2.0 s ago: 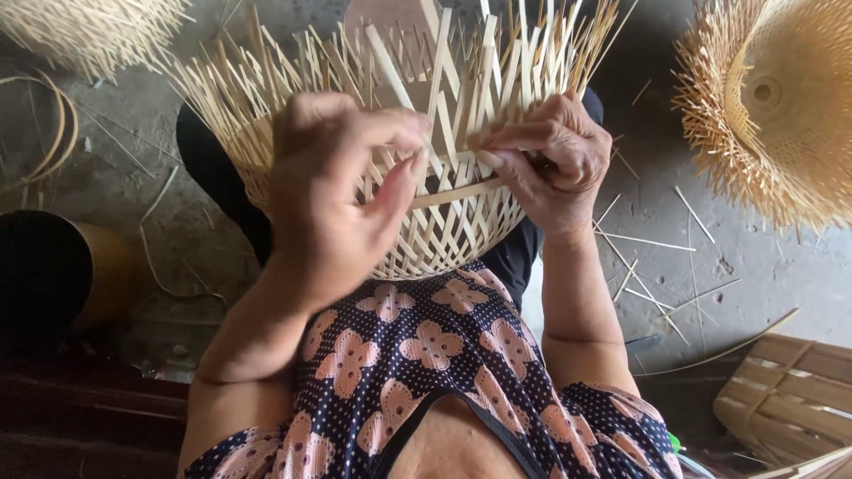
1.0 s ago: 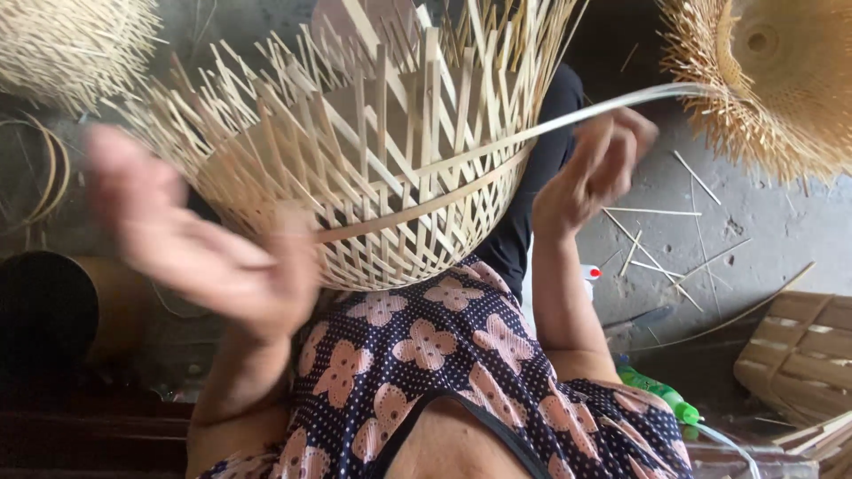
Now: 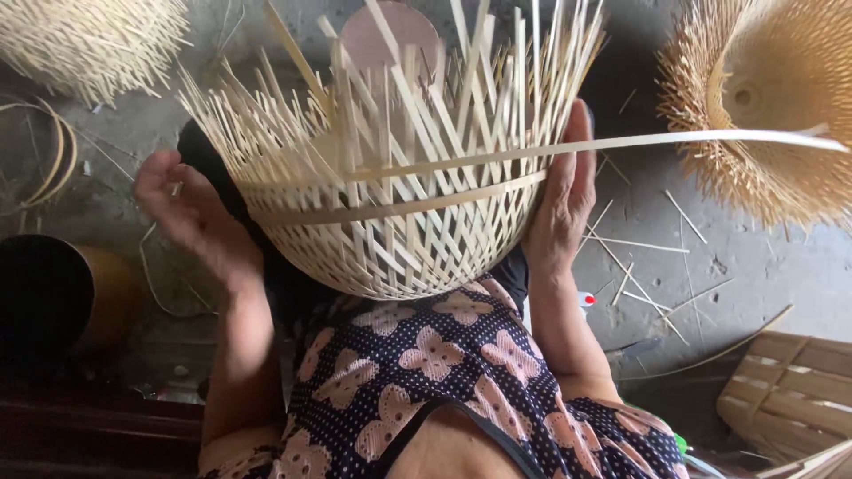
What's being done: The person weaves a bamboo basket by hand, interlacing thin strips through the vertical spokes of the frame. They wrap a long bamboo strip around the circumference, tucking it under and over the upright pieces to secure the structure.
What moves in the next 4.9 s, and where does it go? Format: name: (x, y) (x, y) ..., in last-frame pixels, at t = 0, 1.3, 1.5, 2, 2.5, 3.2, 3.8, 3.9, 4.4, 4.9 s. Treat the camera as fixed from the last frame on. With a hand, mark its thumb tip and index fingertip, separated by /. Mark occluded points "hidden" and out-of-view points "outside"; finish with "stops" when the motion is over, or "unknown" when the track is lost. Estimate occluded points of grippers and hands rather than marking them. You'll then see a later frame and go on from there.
unfinished open-weave bamboo basket: (397, 186) (400, 205) (401, 203) (405, 203) (407, 200) (426, 196) (423, 195) (423, 194) (433, 188) (436, 181)
long bamboo weaving strip: (599, 144) (627, 200) (625, 209) (628, 159) (618, 169) (640, 156) (647, 155) (636, 176) (658, 154) (656, 149)
left hand: (191, 175)/(183, 162) (398, 185)/(381, 185) (394, 180)/(378, 186) (398, 179)/(383, 179) (427, 188)/(404, 181) (454, 172)/(441, 171) (461, 175)/(442, 152) (469, 175)/(455, 144) (464, 175)/(467, 135) (478, 178)/(479, 143)
right hand: (568, 155)/(579, 107) (433, 187)/(458, 142) (412, 185)/(449, 165) (425, 194)/(435, 139) (457, 163)/(460, 147) (485, 160)/(493, 131) (526, 172)/(523, 157) (513, 158)/(520, 138) (484, 165)/(500, 137) (496, 141)/(502, 101)

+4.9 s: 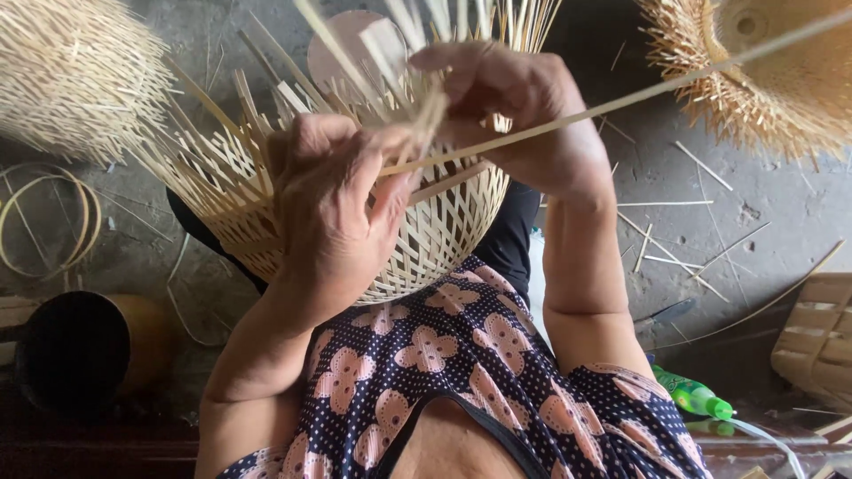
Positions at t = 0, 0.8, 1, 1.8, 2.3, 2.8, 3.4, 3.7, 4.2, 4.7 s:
unfinished open-weave bamboo basket: (373, 186) (373, 184) (370, 184) (369, 184) (365, 190) (359, 194) (352, 204) stops
long bamboo weaving strip: (606, 108) (592, 116) (615, 135) (616, 115) (609, 117) (536, 70) (541, 84) (589, 155) (567, 136) (554, 133)
left hand: (425, 174)/(407, 141) (428, 146)/(422, 146) (423, 162)/(419, 137) (432, 171)/(402, 112) (424, 174)/(409, 150) (416, 186)/(373, 137) (391, 195)/(346, 157) (384, 186)/(360, 166) (380, 200)/(332, 177) (372, 203)/(323, 175)
right hand: (431, 135)/(423, 95) (456, 128)/(465, 114) (475, 137)/(484, 124) (442, 129)/(451, 120) (422, 152)/(417, 123) (422, 168)/(422, 147) (394, 163)/(380, 141) (387, 173)/(372, 140) (387, 175)/(384, 142) (388, 176)/(390, 131)

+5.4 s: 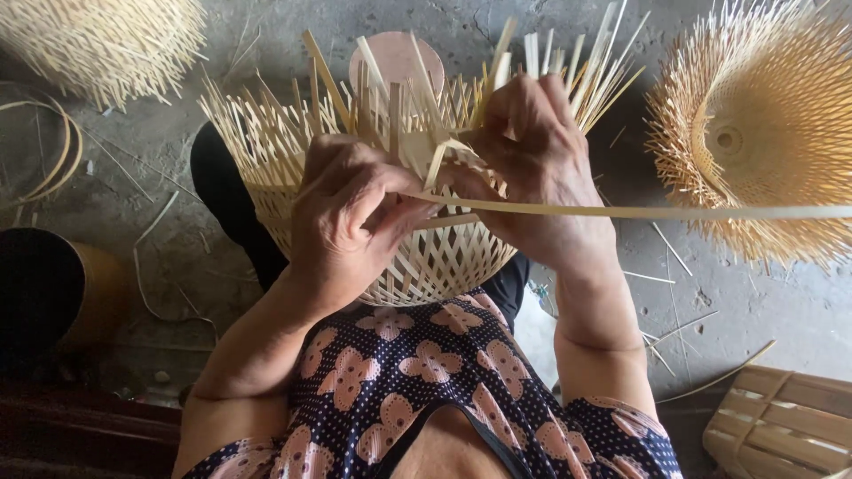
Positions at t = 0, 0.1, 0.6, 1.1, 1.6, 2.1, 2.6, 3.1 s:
long bamboo weaving strip: (626, 212) (626, 214) (618, 238) (616, 223) (616, 231) (615, 306) (618, 294) (574, 185)
left hand: (430, 202)/(408, 192) (438, 203)/(413, 197) (434, 204)/(406, 165) (400, 197)/(377, 186) (386, 189)/(372, 187) (387, 193)/(373, 188) (392, 199)/(372, 190) (382, 182)/(370, 174)
right hand: (450, 183)/(453, 152) (450, 172)/(464, 148) (443, 180)/(430, 157) (420, 182)/(418, 125) (411, 179)/(438, 156) (400, 187)/(397, 148) (398, 172)/(416, 152) (402, 201)/(383, 188)

